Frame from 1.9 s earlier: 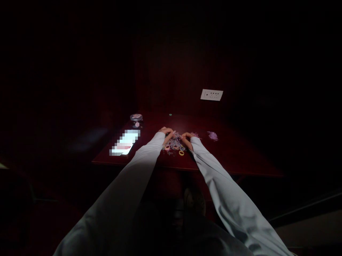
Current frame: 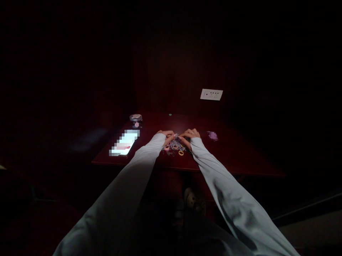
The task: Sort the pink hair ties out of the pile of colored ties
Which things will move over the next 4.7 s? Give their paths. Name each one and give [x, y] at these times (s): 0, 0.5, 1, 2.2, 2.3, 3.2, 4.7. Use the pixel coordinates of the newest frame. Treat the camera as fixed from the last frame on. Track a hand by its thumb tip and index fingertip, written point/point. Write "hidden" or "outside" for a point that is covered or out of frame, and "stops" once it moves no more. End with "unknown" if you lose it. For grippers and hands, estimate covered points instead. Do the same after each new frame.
right hand: [178, 135]/[178, 137] [195, 132]/[197, 135] [183, 138]/[183, 138] [180, 139]/[181, 141] [180, 139]/[182, 141] [194, 132]/[195, 134] [177, 140]/[180, 142]

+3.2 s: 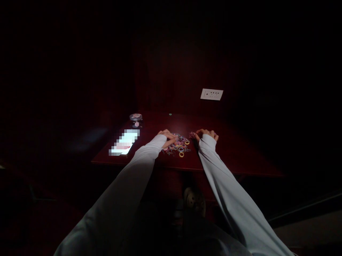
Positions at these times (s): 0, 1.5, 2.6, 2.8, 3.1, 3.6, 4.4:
right hand: [195, 132]/[196, 134] [177, 140]/[180, 142] [184, 134]/[185, 137] [184, 134]/[185, 137] [183, 134]/[184, 138] [198, 132]/[198, 134] [180, 138]/[183, 142]

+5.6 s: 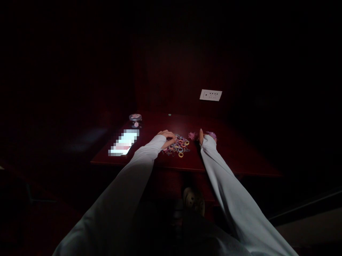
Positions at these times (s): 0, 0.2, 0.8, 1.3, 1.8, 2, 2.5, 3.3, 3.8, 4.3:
left hand: [175, 138]/[175, 142] [175, 138]/[175, 143] [173, 137]/[173, 142] [164, 130]/[166, 131] [165, 131]/[167, 133] [165, 132]/[167, 133] [161, 127]/[163, 129] stops
right hand: [199, 130]/[197, 139] [204, 129]/[199, 137] [200, 129]/[195, 136] [193, 132]/[191, 139] [183, 136]/[184, 140] [187, 132]/[187, 137] [193, 130]/[192, 130] [167, 142]/[166, 140] [173, 135]/[171, 135] [164, 142]/[160, 140]

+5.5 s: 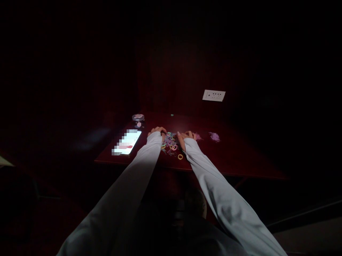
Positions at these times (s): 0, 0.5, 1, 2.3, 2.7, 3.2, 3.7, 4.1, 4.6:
left hand: [161, 134]/[166, 134] [162, 133]/[166, 134] [166, 133]/[168, 134] [170, 132]/[173, 133] [170, 132]/[173, 133] [173, 133]/[174, 135] [177, 135]/[177, 138] stops
right hand: [178, 134]/[174, 137] [172, 138]/[171, 138] [191, 128]/[188, 137] [178, 136]/[180, 140] [175, 140]/[179, 142] [179, 134]/[182, 139] [177, 134]/[181, 138] [176, 135]/[180, 139] [180, 130]/[180, 138]

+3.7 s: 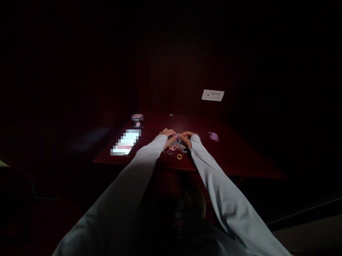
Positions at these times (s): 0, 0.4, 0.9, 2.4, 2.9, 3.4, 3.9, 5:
left hand: [176, 135]/[177, 138] [178, 136]/[175, 140] [177, 135]/[175, 140] [174, 133]/[174, 137] [173, 135]/[173, 138] [168, 131]/[170, 132] stops
right hand: [177, 134]/[180, 138] [175, 134]/[180, 138] [179, 129]/[180, 137] [186, 129]/[187, 135] [201, 125]/[198, 134] [194, 132]/[191, 139] [196, 129]/[191, 137] [186, 137]/[188, 141]

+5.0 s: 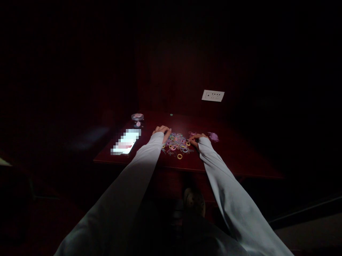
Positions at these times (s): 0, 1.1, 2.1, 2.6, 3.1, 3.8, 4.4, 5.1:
right hand: [186, 137]/[188, 141] [219, 129]/[219, 136] [189, 139]/[189, 140] [188, 141]/[188, 142] [191, 136]/[192, 138] [193, 141]/[194, 140] [198, 137]/[199, 138] [197, 136]/[195, 135]

